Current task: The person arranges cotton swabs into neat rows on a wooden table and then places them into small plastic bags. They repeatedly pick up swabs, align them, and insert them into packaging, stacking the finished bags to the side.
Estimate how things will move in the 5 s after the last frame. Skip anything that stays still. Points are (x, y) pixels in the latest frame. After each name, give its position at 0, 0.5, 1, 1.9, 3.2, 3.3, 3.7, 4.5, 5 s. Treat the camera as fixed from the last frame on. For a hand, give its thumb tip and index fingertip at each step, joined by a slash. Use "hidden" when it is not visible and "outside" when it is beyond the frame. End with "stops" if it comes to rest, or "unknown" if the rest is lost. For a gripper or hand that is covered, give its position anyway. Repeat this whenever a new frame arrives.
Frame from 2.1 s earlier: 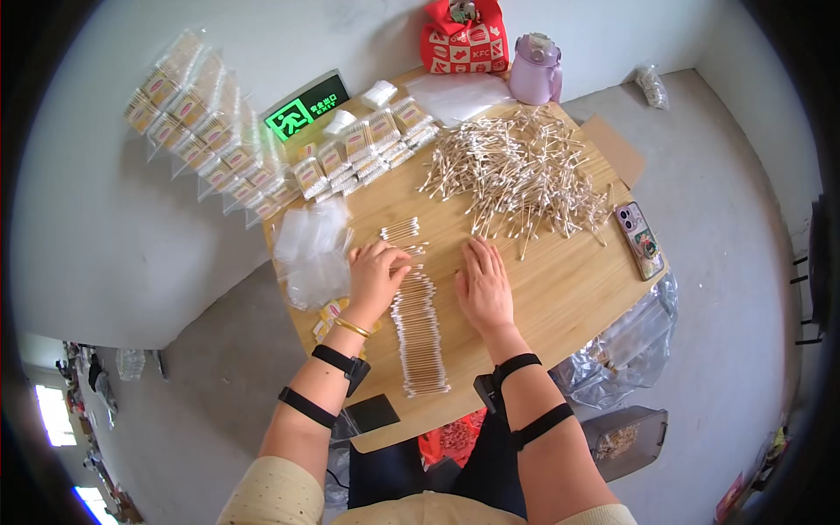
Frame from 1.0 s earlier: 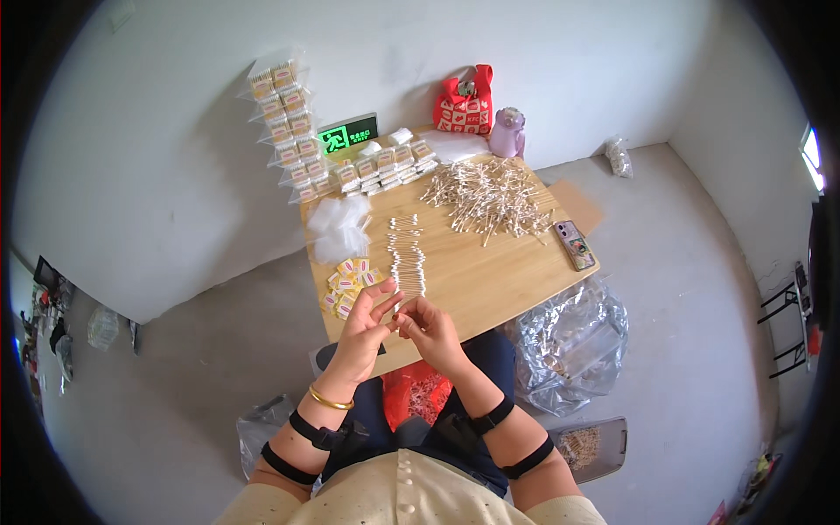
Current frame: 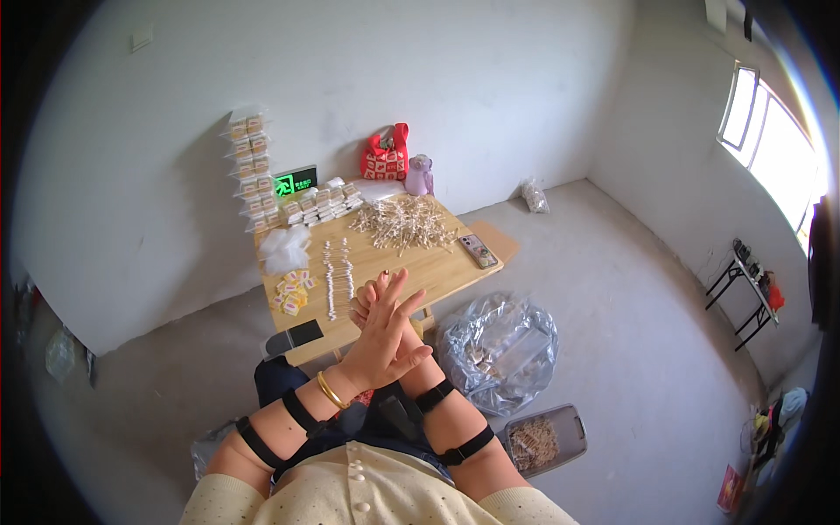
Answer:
left hand: (433, 351)/(421, 291) (436, 371)/(437, 307) (431, 389)/(443, 333) (442, 373)/(452, 319) (360, 295)/(340, 272) (361, 302)/(341, 279) (361, 308)/(341, 283) unknown
right hand: (426, 349)/(415, 287) (430, 353)/(426, 303) (430, 387)/(441, 333) (439, 351)/(434, 306) (379, 302)/(384, 282) stops

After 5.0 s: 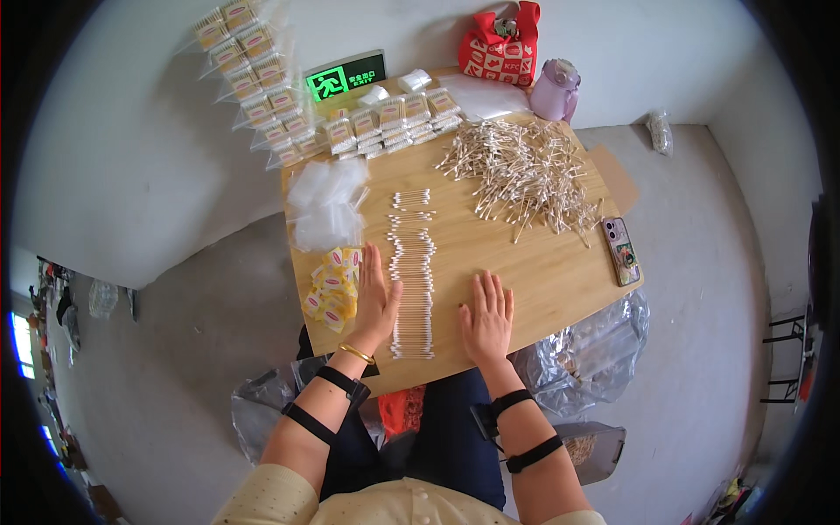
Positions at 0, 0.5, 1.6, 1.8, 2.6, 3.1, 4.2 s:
left hand: (403, 281)/(372, 244) (404, 249)/(380, 222) (391, 199)/(377, 181) (405, 197)/(393, 179) (428, 243)/(404, 202) (386, 368)/(382, 346) (396, 380)/(392, 349)
right hand: (465, 304)/(480, 274) (430, 250)/(439, 218) (427, 199)/(435, 174) (416, 201)/(418, 176) (485, 308)/(481, 289) (432, 378)/(425, 354) (428, 371)/(418, 352)

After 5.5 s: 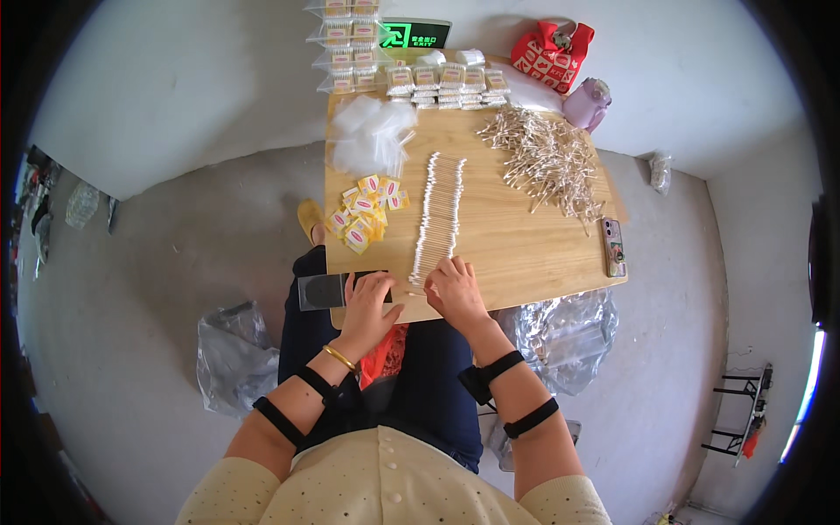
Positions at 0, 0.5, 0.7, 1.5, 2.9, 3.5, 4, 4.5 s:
single wooden cotton swab: (421, 294) (425, 306) (429, 311) (415, 320) (422, 302) hidden hidden hidden
left hand: (401, 309)/(402, 284) (417, 313)/(413, 309) (416, 308)/(414, 306) (403, 322)/(399, 315) (398, 324)/(395, 305) (405, 323)/(402, 308) (413, 310)/(407, 281) (413, 311)/(408, 279)
right hand: (430, 291)/(430, 286) (427, 314)/(430, 307) (426, 317)/(429, 310) (424, 326)/(426, 320) (430, 305)/(433, 296) (432, 293)/(429, 283) (435, 289)/(432, 280) (435, 286)/(430, 276)

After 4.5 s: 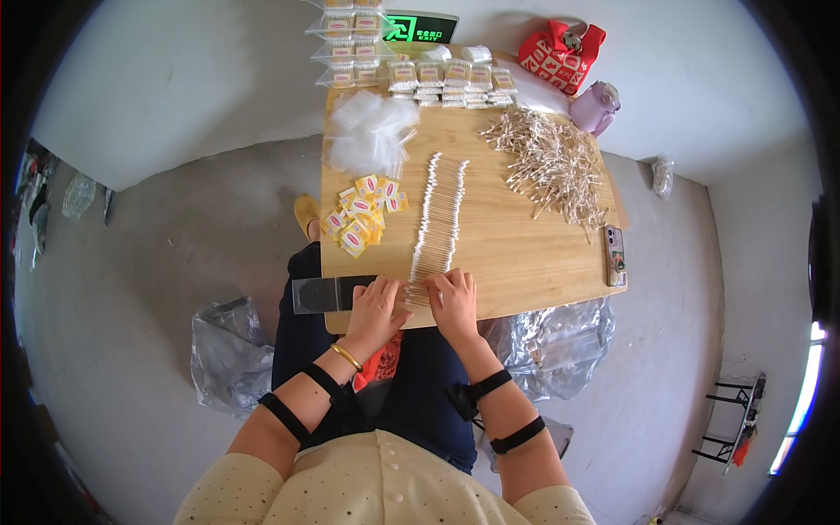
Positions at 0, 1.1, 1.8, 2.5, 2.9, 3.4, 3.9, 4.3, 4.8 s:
single wooden cotton swab: hidden hidden hidden (425, 281) (420, 304) (411, 327) (419, 360) hidden hidden
left hand: (409, 315)/(405, 284) (410, 316)/(404, 283) (408, 313)/(413, 274) (413, 304)/(410, 281) (411, 304)/(406, 301) (390, 326)/(390, 323) (388, 363)/(389, 360) (381, 349)/(376, 347) (378, 340)/(374, 337)
right hand: (433, 291)/(428, 281) (435, 285)/(428, 275) (439, 286)/(436, 279) (433, 282)/(436, 278) (423, 315)/(424, 308) (425, 335)/(423, 331) (426, 364)/(432, 359) (449, 320)/(450, 316) (435, 273)/(429, 268)

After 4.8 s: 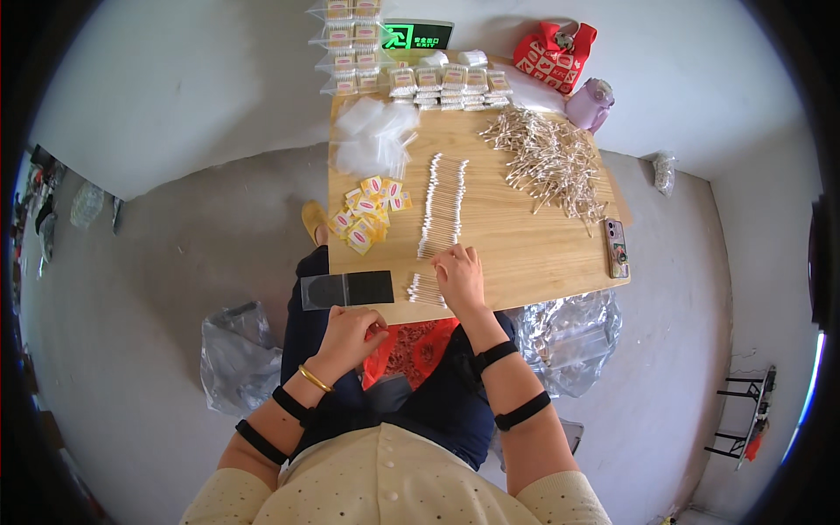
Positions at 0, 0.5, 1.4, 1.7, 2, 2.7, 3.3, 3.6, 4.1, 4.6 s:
left hand: (386, 334)/(381, 331) (423, 303)/(413, 260) (423, 323)/(417, 275) (421, 324)/(415, 278) (424, 323)/(415, 277) (419, 312)/(403, 266) (410, 308)/(396, 265) (398, 305)/(401, 276) (398, 312)/(400, 283) (398, 319)/(398, 288)
right hand: (440, 269)/(434, 265) (445, 295)/(451, 267) (413, 316)/(436, 273) (425, 321)/(450, 279) (417, 311)/(436, 275) (416, 312)/(438, 272) (407, 310)/(433, 271) unknown

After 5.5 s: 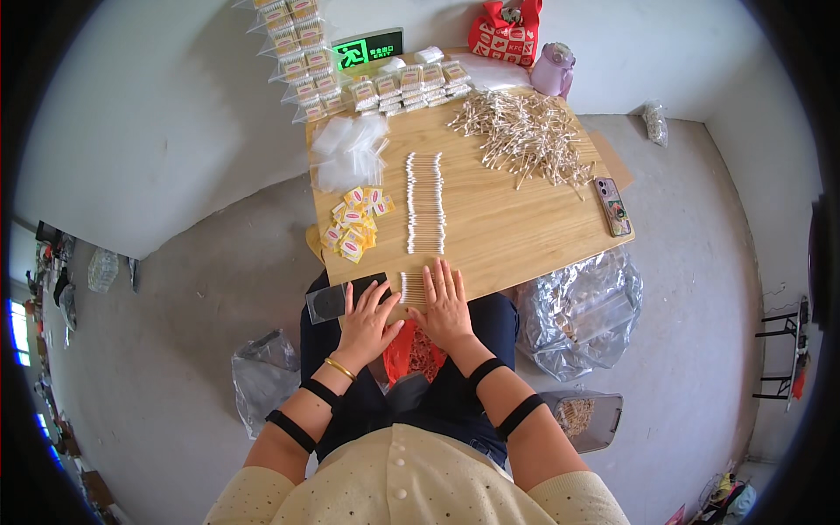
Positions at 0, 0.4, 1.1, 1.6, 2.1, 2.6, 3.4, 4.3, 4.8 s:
left hand: (401, 323)/(398, 294) (401, 323)/(397, 294) (403, 329)/(396, 298) (423, 318)/(407, 277) (426, 317)/(408, 276) (415, 324)/(398, 280) (414, 315)/(401, 272) (410, 325)/(413, 302) (409, 329)/(415, 302)

